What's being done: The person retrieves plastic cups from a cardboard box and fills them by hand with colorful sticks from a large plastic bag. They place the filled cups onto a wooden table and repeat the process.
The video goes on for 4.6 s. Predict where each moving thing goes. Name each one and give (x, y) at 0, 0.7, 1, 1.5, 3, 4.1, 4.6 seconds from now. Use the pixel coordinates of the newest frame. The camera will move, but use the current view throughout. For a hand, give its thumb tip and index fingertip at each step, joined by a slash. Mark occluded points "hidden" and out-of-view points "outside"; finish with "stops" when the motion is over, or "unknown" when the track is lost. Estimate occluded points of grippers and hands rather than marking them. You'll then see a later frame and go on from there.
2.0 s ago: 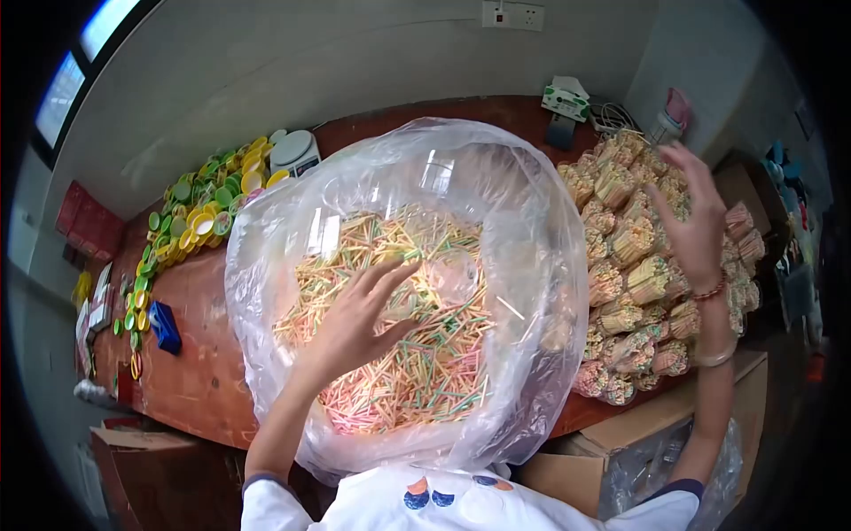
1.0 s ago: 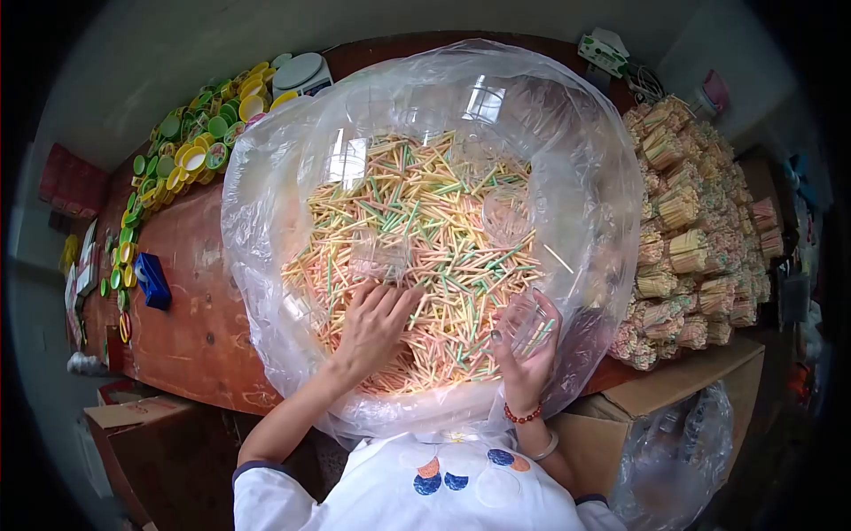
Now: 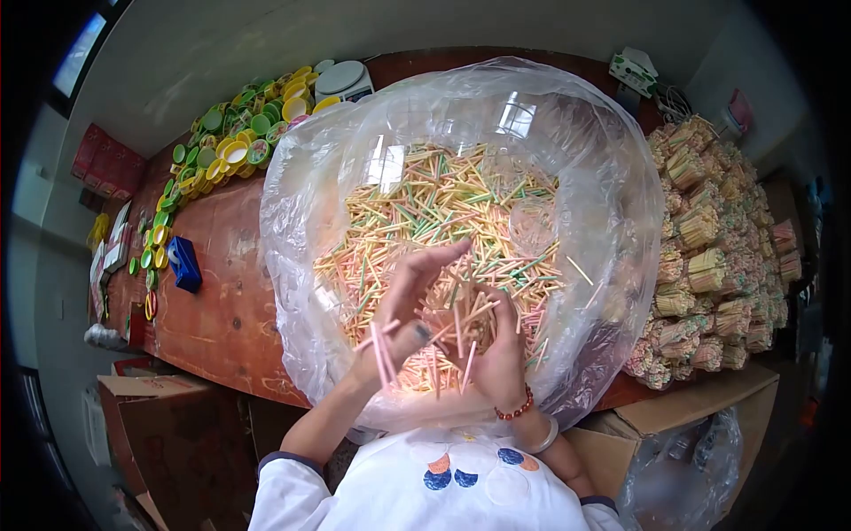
clear plastic cup: (468, 323) (458, 320) (453, 319) (446, 317) (459, 318) (478, 319) (480, 324)
handful of colorful sticks: hidden hidden hidden (384, 299) (454, 314) hidden hidden
left hand: (428, 323)/(447, 262) (429, 301)/(424, 295) (414, 332)/(409, 316) (418, 298)/(427, 281) (450, 353)/(455, 290) (428, 314)/(442, 292) (450, 322)/(467, 276)
right hand: (440, 343)/(476, 291) (399, 313)/(408, 258) (389, 285)/(400, 239) (432, 348)/(446, 287) (434, 330)/(474, 273) (445, 333)/(510, 274) (442, 342)/(507, 276)

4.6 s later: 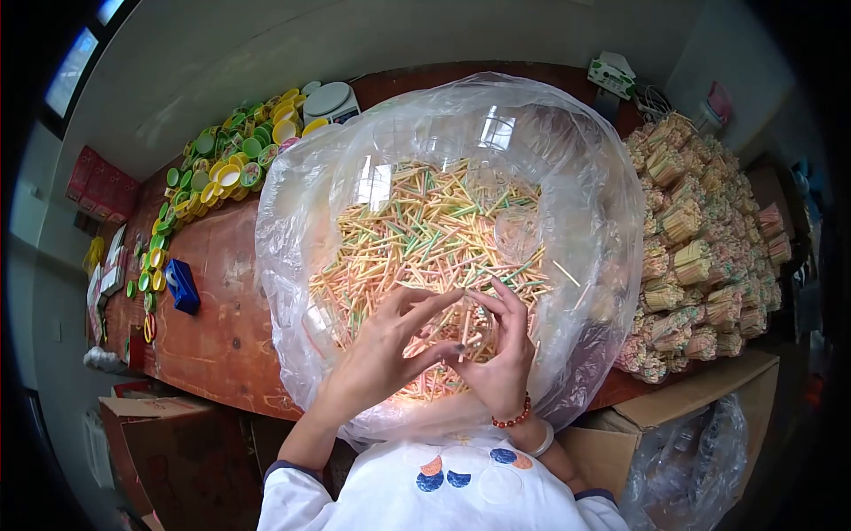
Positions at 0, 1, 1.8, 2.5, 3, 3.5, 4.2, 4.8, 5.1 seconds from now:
clear plastic cup: (471, 329) (745, 203) hidden hidden hidden hidden hidden hidden hidden
clear plastic cup: hidden (425, 314) (398, 320) (481, 294) (457, 306) (440, 314) (516, 295) (500, 301) (473, 305)
handful of colorful sticks: hidden hidden hidden hidden (379, 286) (417, 297) (514, 287) (504, 294) hidden
handful of colorful sticks: hidden hidden hidden hidden hidden hidden hidden (415, 283) (388, 279)
left hand: (442, 328)/(455, 284) (404, 317)/(417, 279) (406, 346)/(399, 285) (356, 264)/(358, 229) (393, 295)/(396, 269) (443, 303)/(432, 280) (437, 323)/(472, 261) (413, 327)/(426, 290) (419, 301)/(417, 276)
right hand: (436, 350)/(494, 282) (732, 189)/(755, 190) (461, 336)/(448, 247) (447, 310)/(483, 256) (443, 327)/(472, 263) (412, 331)/(440, 279) (486, 320)/(514, 267) (494, 310)/(499, 264) (449, 326)/(471, 279)

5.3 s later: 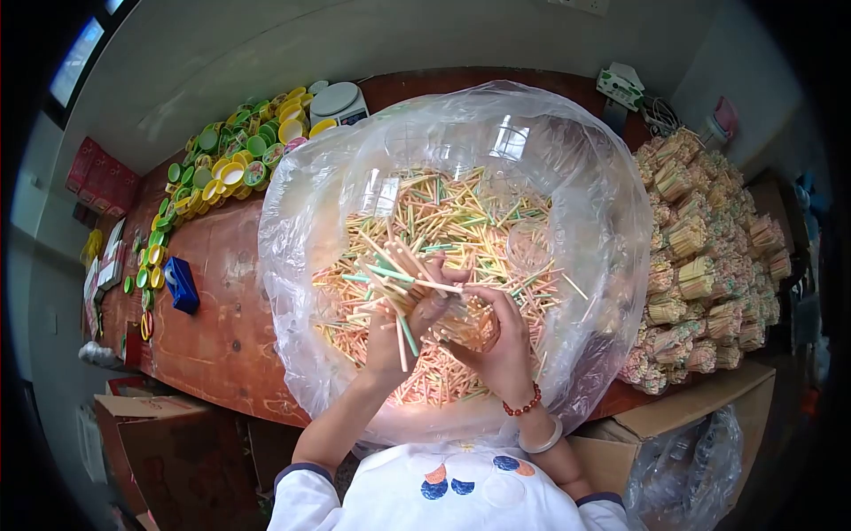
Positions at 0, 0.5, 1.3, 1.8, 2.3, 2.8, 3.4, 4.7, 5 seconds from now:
clear plastic cup: (464, 320) (464, 318) (441, 311) (447, 320) (445, 324) (441, 326) (448, 331) (448, 335) (448, 338)
handful of colorful sticks: (399, 285) (440, 305) (440, 311) hidden hidden hidden hidden hidden hidden
left hand: (445, 298)/(439, 288) (466, 319)/(458, 277) (436, 336)/(432, 273) (413, 327)/(428, 308) (436, 345)/(445, 319) (405, 317)/(406, 303) (410, 313)/(409, 301) (401, 319)/(401, 304) (424, 335)/(433, 313)
right hand: (447, 340)/(470, 292) (441, 338)/(461, 292) (426, 332)/(459, 276) (425, 335)/(470, 274) (435, 334)/(468, 274) (420, 341)/(464, 278) (427, 351)/(474, 290) (424, 354)/(477, 289) (426, 361)/(480, 295)

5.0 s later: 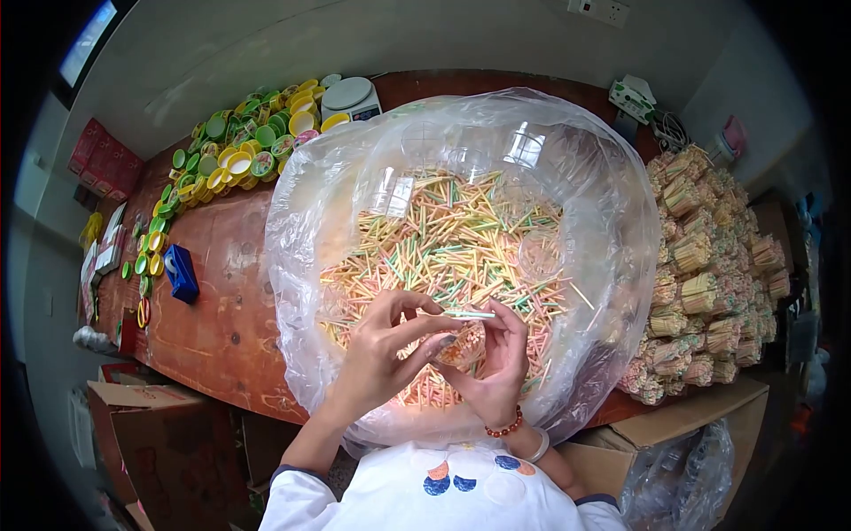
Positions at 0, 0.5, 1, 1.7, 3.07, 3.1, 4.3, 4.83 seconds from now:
clear plastic cup: (388, 194) (388, 194) (388, 194) (388, 194) (388, 194) (388, 194) (500, 320) (468, 325)
handful of colorful sticks: hidden hidden hidden hidden hidden hidden (398, 306) (389, 275)
left hand: (436, 339)/(447, 316) (449, 329)/(458, 311) (448, 329)/(457, 316) (455, 350)/(463, 293) (424, 268)/(411, 223) (420, 247)/(401, 204) (424, 318)/(424, 291) (447, 300)/(441, 264)
right hand: (435, 364)/(493, 300) (436, 362)/(491, 299) (438, 362)/(496, 300) (441, 373)/(502, 306) (747, 224)/(772, 205) (717, 217)/(740, 189) (476, 336)/(496, 292) (443, 342)/(470, 292)

